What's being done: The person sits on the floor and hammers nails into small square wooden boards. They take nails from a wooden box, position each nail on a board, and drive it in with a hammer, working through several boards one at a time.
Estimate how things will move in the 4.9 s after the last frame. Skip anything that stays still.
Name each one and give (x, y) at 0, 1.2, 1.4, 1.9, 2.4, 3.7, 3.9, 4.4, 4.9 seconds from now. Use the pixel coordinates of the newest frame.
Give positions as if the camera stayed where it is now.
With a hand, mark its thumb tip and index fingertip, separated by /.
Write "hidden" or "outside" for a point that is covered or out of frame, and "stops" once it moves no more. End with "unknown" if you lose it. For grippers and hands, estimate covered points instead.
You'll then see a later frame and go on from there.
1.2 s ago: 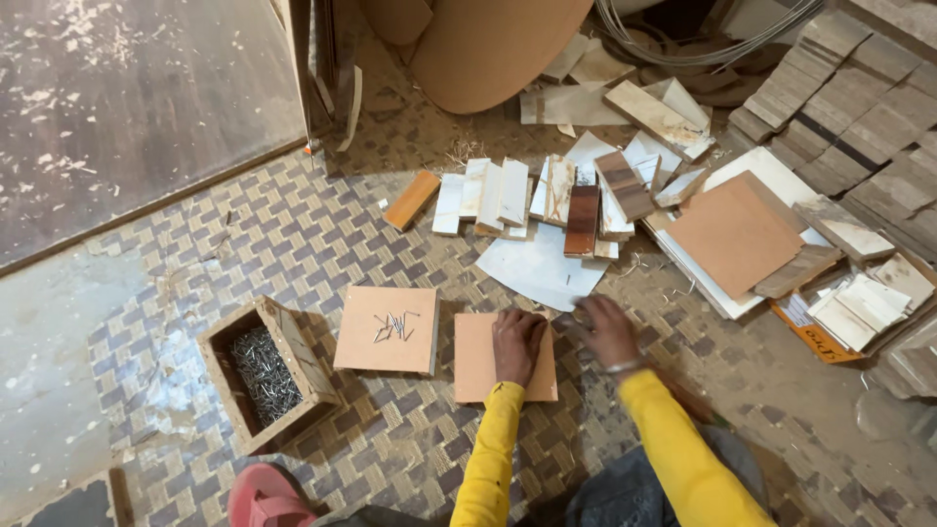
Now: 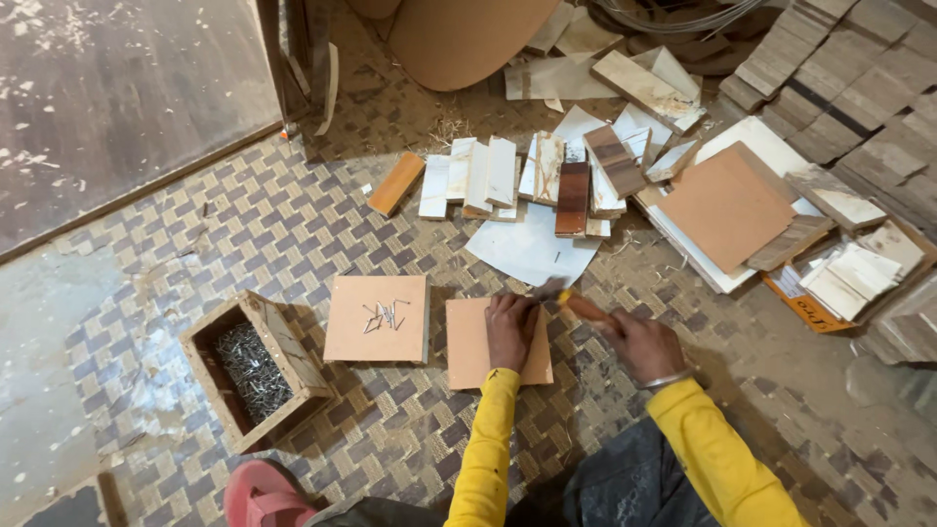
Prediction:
hammer with wooden handle: (597, 316) (594, 320) (604, 313) (598, 315) (631, 312) (653, 350) (662, 354) stops
plain square peach wooden board: (498, 343) (499, 342) (499, 342) (500, 341) (499, 340) (503, 338) (506, 321) (380, 189) (297, 192)
left hand: (535, 308)/(533, 301) (535, 309)/(533, 305) (537, 308)/(535, 303) (524, 310)/(520, 291) (522, 318)/(512, 293) (503, 376)/(492, 386) (505, 356)/(497, 348) (396, 231)/(397, 225) (476, 271)/(473, 260)
right hand: (600, 325)/(608, 326) (602, 332)/(611, 324) (607, 326)/(613, 314) (604, 326)/(611, 317) (615, 321)/(621, 319) (579, 347)/(577, 328) (575, 351)/(578, 330) (598, 336)/(609, 319) (596, 332)/(610, 312)

